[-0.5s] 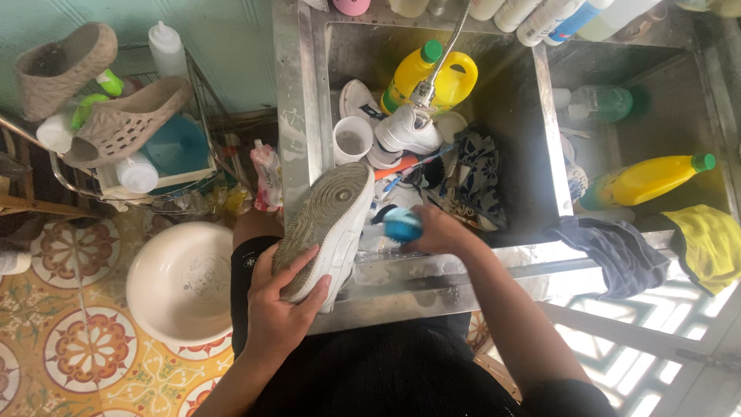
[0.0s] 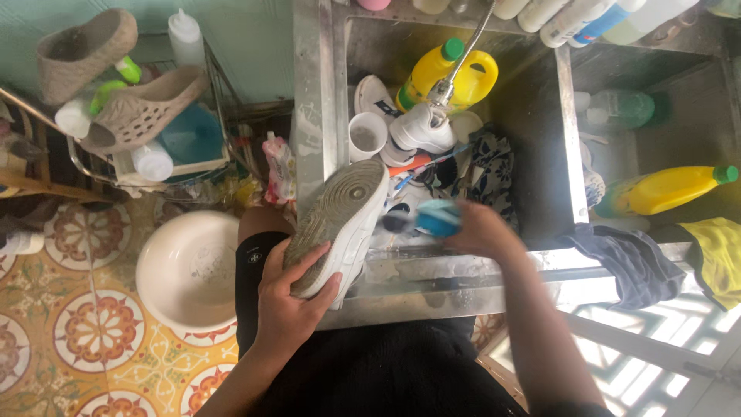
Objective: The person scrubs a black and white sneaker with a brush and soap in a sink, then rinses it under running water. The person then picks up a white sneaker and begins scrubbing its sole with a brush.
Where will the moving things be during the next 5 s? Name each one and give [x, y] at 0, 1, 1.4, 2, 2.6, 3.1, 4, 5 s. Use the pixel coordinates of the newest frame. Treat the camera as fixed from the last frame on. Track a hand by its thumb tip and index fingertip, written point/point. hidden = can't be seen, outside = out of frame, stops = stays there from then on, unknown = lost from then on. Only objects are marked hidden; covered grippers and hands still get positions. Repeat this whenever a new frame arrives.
white sneaker with dirty ridged sole: [336, 232] [348, 250] [389, 268] [409, 279] stops
light blue scrub brush: [437, 219] [474, 230] [491, 235] [440, 254] [479, 239] [468, 237] [477, 238] [426, 263]
left hand: [337, 279]/[326, 245] [338, 295]/[319, 247] [367, 316]/[372, 274] [386, 324]/[394, 258] stops
right hand: [443, 248]/[450, 218] [360, 234]/[354, 216] [488, 248]/[506, 222] [431, 272]/[450, 235] [453, 242]/[471, 215] [461, 243]/[478, 219] [469, 241]/[495, 222] [438, 265]/[458, 240]

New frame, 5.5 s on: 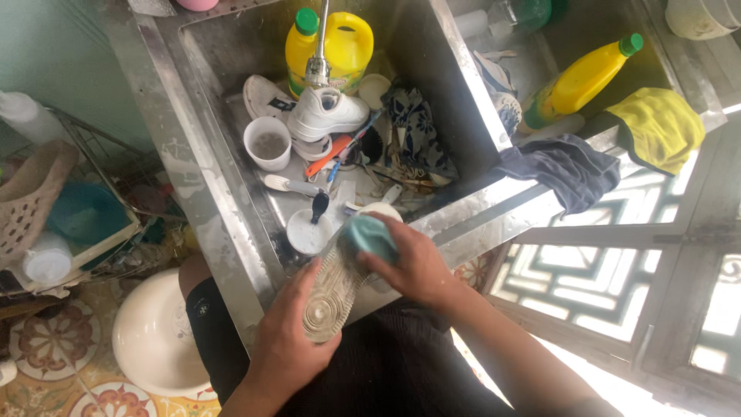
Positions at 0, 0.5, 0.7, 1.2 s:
light blue scrub brush: [369, 239] [358, 270] stops
left hand: [341, 331]/[311, 257] [342, 332]/[367, 244] stops
right hand: [355, 268]/[360, 221] [438, 273]/[453, 240] [432, 314]/[453, 286] [506, 289]/[513, 280]

